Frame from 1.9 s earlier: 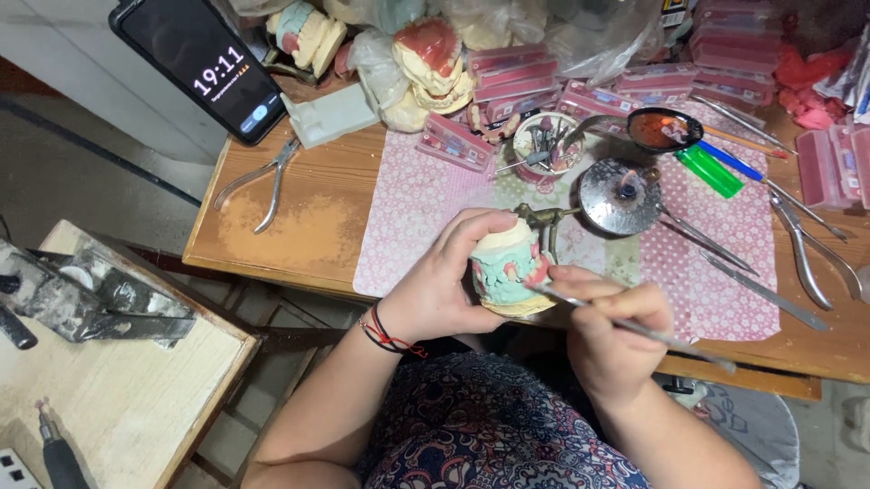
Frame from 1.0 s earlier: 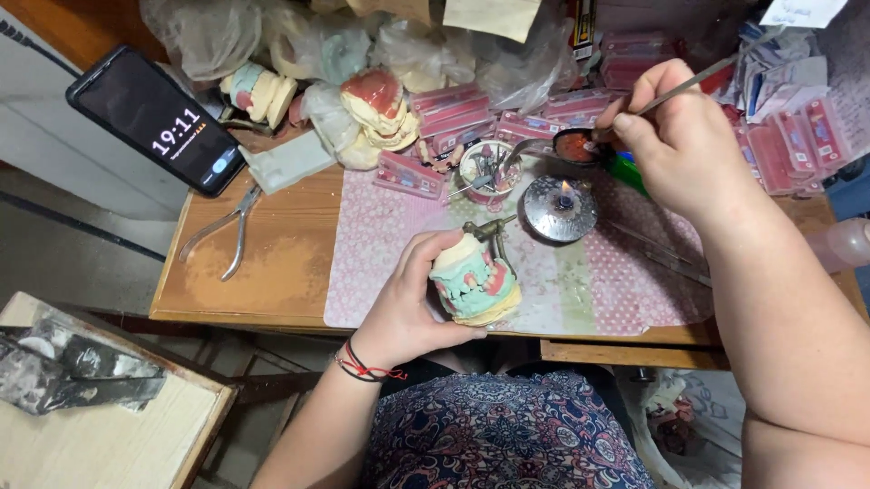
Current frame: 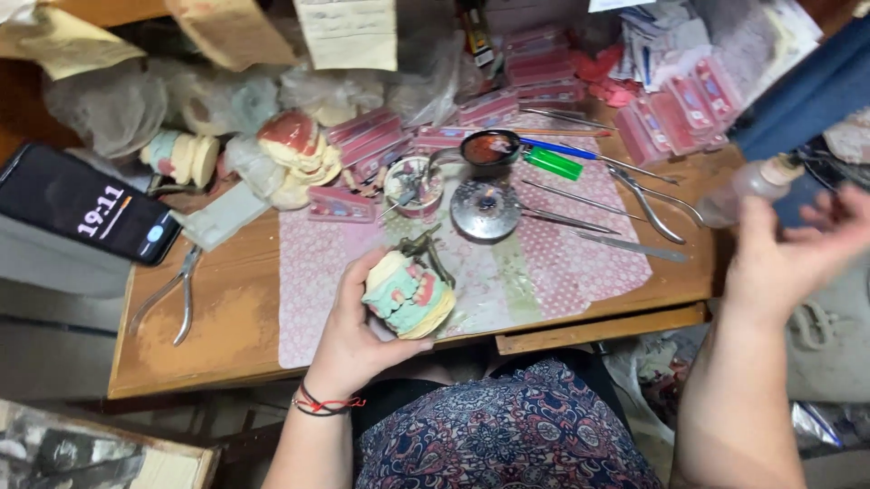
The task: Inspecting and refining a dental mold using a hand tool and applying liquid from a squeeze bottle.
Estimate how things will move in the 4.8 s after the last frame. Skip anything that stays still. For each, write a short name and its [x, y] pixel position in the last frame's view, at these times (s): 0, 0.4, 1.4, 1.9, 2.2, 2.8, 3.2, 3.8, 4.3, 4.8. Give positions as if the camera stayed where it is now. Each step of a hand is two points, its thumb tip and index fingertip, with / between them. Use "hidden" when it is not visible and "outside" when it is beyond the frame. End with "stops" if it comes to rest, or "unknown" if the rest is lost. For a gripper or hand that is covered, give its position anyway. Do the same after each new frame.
dental mold on hinged articulator: [408, 292] [411, 294] [404, 296] [410, 301] [391, 310] [360, 319] [362, 310] [368, 310] [365, 318] [380, 337]
translucent squeeze bottle: [750, 189] [667, 240] [490, 319] [498, 303] [484, 294] [466, 284] [440, 309] [441, 294] [461, 287] [467, 318]
left hand: [430, 344]/[385, 253] [432, 344]/[384, 256] [425, 330]/[380, 272] [425, 336]/[384, 279] [388, 364]/[367, 274] [315, 337]/[359, 265] [309, 308]/[372, 262] [315, 299]/[372, 263] [317, 331]/[384, 262] [353, 379]/[402, 282]
right hand: [752, 198]/[843, 190] [630, 262]/[693, 229] [485, 355]/[494, 297] [494, 337]/[503, 276] [484, 333]/[487, 269] [469, 326]/[473, 258] [435, 334]/[445, 283] [438, 317]/[449, 267] [468, 323]/[472, 260] [473, 356]/[464, 291]

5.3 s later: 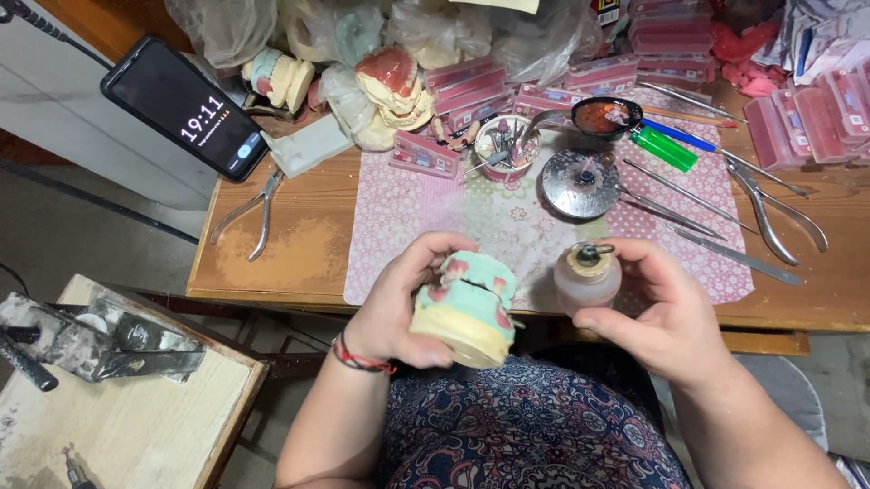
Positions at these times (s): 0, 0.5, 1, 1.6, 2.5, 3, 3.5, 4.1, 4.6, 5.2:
dental mold on hinged articulator: [465, 307] [500, 275] [506, 271] [510, 260] [507, 259] [505, 261] [507, 265] [518, 274] [532, 284] [558, 282]
translucent squeeze bottle: [587, 277] [576, 295] [572, 292] [588, 283] [545, 306] [571, 298] [648, 285] [865, 254] outside outside
left hand: [446, 361]/[472, 248] [524, 335]/[489, 234] [528, 331]/[497, 230] [535, 315]/[495, 221] [505, 315]/[488, 229] [505, 313]/[485, 231] [508, 310]/[485, 239] [497, 302]/[500, 264] [521, 322]/[494, 248] [526, 334]/[527, 239]
right hand: [581, 322]/[598, 249] [562, 337]/[585, 264] [559, 330]/[580, 265] [581, 319]/[605, 259] [547, 344]/[566, 281] [573, 330]/[593, 275] [631, 325]/[665, 266] outside unknown

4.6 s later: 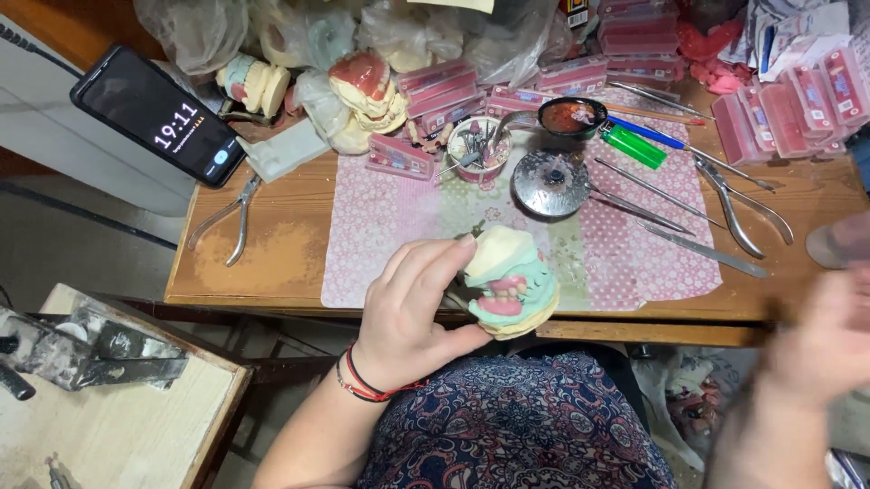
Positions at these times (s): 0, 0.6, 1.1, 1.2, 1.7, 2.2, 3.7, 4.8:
dental mold on hinged articulator: [507, 281] [533, 278] [501, 274] [487, 264] [478, 254] [469, 200] [460, 193] [449, 192]
translucent squeeze bottle: [840, 239] [840, 239] [840, 239] [840, 239] [840, 239] outside outside [833, 229]
slim steel wax carver: [643, 211] [643, 211] [643, 211] [643, 211] [643, 211] [643, 211] [643, 211] [624, 244]
left hand: [499, 320]/[467, 246] [502, 331]/[501, 236] [465, 253]/[480, 211] [467, 227]/[464, 190] [487, 252]/[480, 204] [463, 235]/[489, 138] [430, 189]/[473, 167] [425, 174]/[479, 148]

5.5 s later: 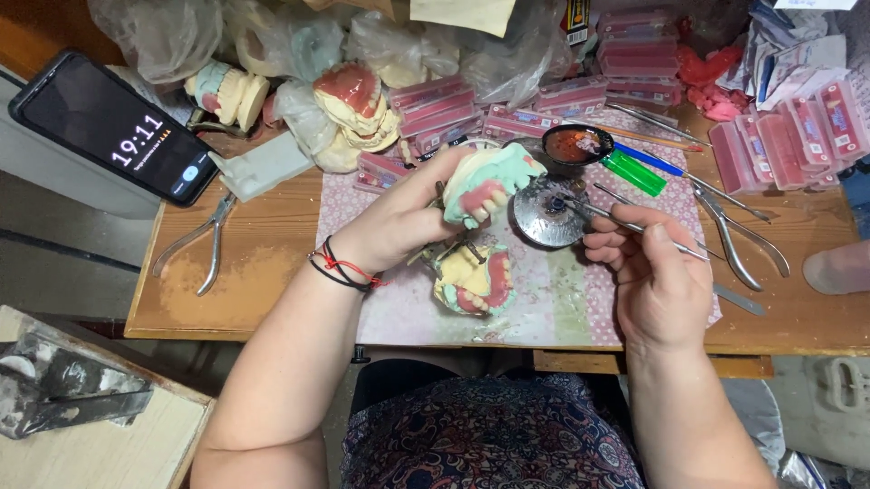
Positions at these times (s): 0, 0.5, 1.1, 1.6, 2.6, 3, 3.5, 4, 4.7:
dental mold on hinged articulator: [480, 228] [466, 197] [472, 201] [487, 221] [481, 224] [479, 224] [479, 223] [474, 216] [484, 218]
slim steel wax carver: [642, 231] [686, 191] [668, 182] [637, 212] [590, 305] [593, 298] [588, 295] [588, 287] [629, 217]
left hand: [471, 218]/[498, 172] [446, 176]/[469, 117] [452, 185]/[477, 142] [463, 210]/[481, 168] [457, 209]/[478, 164] [454, 210]/[478, 165] [461, 206]/[480, 167] [454, 198]/[480, 157] [457, 210]/[479, 165]
right hand: [648, 226]/[618, 214] [693, 182]/[669, 181] [690, 176]/[668, 172] [662, 205]/[638, 205] [615, 315]/[599, 306] [621, 302]/[603, 297] [612, 303]/[596, 293] [615, 291]/[599, 285] [645, 214]/[628, 210]

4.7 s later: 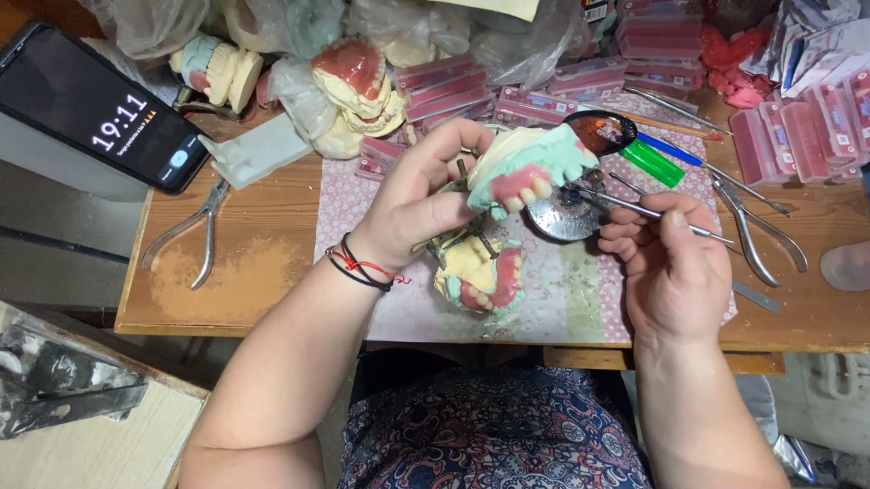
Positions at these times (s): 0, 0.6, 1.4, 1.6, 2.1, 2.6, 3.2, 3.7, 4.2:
slim steel wax carver: [652, 215] [658, 218] [660, 221] [658, 245] [608, 291] [611, 293] [609, 296] [593, 305] [579, 301]
right hand: [670, 212]/[651, 206] [673, 215]/[650, 209] [674, 219]/[653, 212] [673, 241]/[648, 238] [628, 297]/[607, 289] [639, 301]/[609, 290] [633, 303]/[599, 294] [606, 309]/[580, 300] [587, 312]/[566, 297]

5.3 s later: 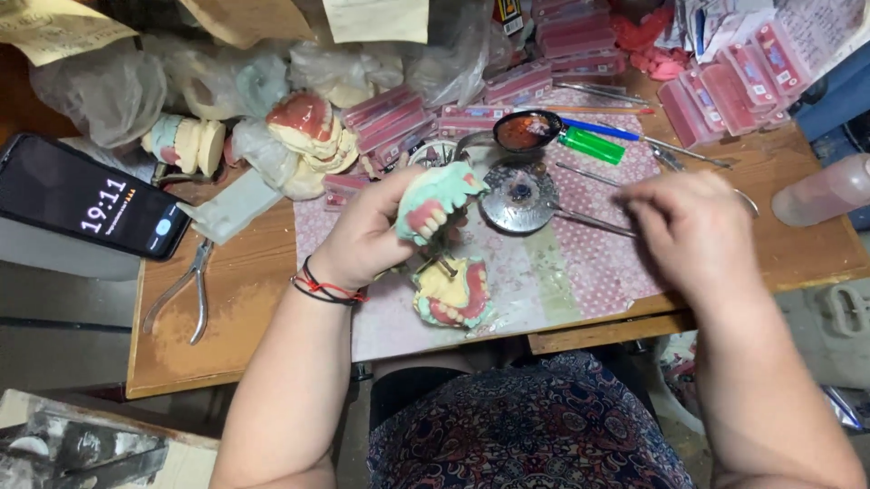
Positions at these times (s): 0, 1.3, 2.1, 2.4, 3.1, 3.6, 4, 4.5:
dental mold on hinged articulator: [443, 244] [473, 239] [471, 239] [472, 238] [470, 238] [468, 238] [461, 248] [422, 221]
long metal wax spatula: [612, 183] [585, 316] [577, 316] [579, 320] [574, 324] [579, 327] [705, 189] [630, 182]
left hand: [434, 223]/[451, 187] [437, 239]/[464, 199] [435, 238]/[466, 199] [436, 238]/[464, 199] [437, 237]/[461, 201] [435, 238]/[459, 203] [432, 244]/[448, 212] [394, 218]/[394, 149]
right hand: [630, 205]/[622, 199] [509, 293]/[533, 302] [506, 293]/[526, 304] [513, 290]/[532, 303] [505, 293]/[526, 305] [523, 282]/[544, 299] [680, 178]/[684, 185] [657, 180]/[653, 168]

